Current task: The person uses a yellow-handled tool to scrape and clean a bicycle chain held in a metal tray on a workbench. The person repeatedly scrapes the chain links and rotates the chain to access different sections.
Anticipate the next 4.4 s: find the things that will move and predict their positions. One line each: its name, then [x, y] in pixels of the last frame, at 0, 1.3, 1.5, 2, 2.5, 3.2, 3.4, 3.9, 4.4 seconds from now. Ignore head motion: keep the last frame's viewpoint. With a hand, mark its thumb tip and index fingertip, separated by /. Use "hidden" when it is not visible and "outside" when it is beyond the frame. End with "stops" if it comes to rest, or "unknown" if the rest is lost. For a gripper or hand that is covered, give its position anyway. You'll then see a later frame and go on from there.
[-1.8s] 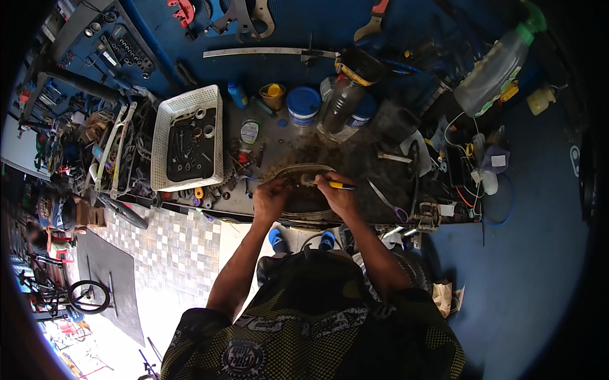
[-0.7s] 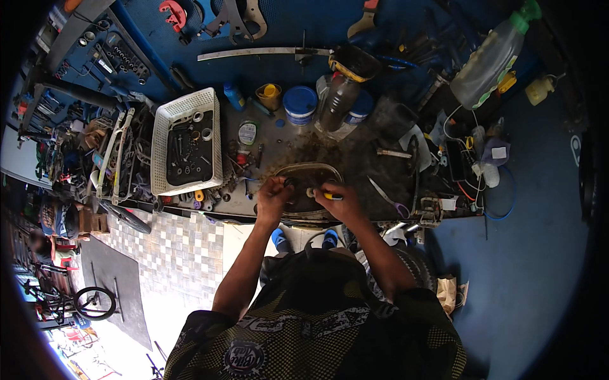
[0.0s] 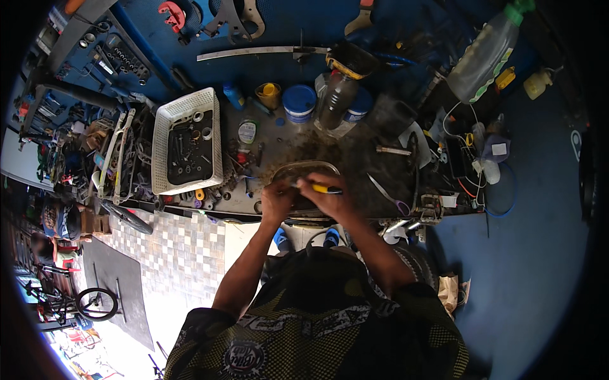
yellow-handled brush: [318, 187] [317, 192] [334, 179] [329, 191] [317, 187] [330, 177] [329, 176] [333, 182] [320, 184]
small dark metal bicycle part: [289, 186] [290, 187] [288, 180] [288, 180] [287, 186] [288, 179] [289, 179] [287, 173] [284, 178]
left hand: [291, 187]/[290, 183] [296, 185]/[291, 181] [294, 185]/[290, 177] [290, 183]/[289, 174] [291, 186]/[291, 180] [294, 183]/[291, 178] [294, 182]/[292, 178] [290, 177]/[288, 168] [287, 181]/[283, 175]
right hand: [303, 184]/[308, 182] [302, 182]/[307, 183] [320, 176]/[324, 178] [317, 187]/[326, 187] [300, 176]/[309, 179] [306, 175]/[314, 178] [307, 171]/[316, 177] [318, 179]/[318, 178] [306, 177]/[308, 176]

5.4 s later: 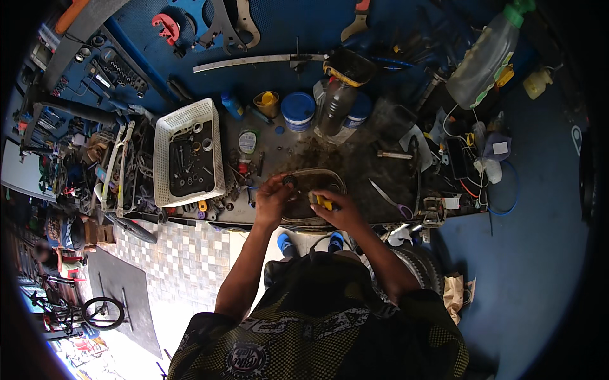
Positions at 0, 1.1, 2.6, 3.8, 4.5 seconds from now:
yellow-handled brush: [322, 200] [323, 195] [336, 196] [329, 192] [331, 197]
left hand: [291, 183]/[289, 175] [295, 194]/[294, 188] [292, 185]/[290, 178] [289, 184]/[285, 177] [286, 185]/[286, 176]
right hand: [315, 202]/[318, 196] [308, 184]/[315, 188] [321, 193]/[325, 195] [308, 185]/[311, 183] [316, 197]/[321, 192]

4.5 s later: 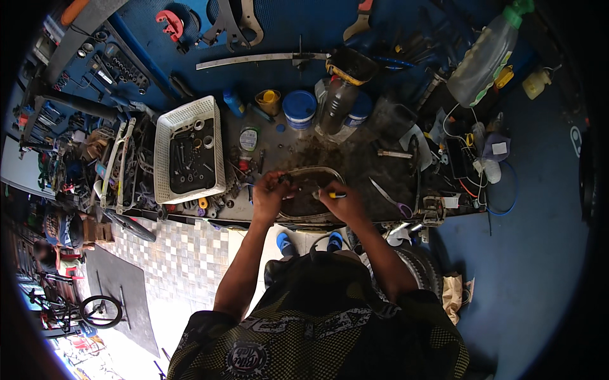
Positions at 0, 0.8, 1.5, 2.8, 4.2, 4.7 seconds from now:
yellow-handled brush: [331, 195] [321, 187] [316, 196] [334, 191] [318, 192] [325, 188]
small dark metal bicycle part: [285, 180] [293, 176] [294, 181] [296, 187] [290, 189] [289, 188]
right hand: [316, 194]/[322, 190] [308, 180]/[313, 182] [302, 192]/[306, 189] [319, 190]/[322, 185] [305, 187]/[312, 190] [310, 185]/[315, 188]

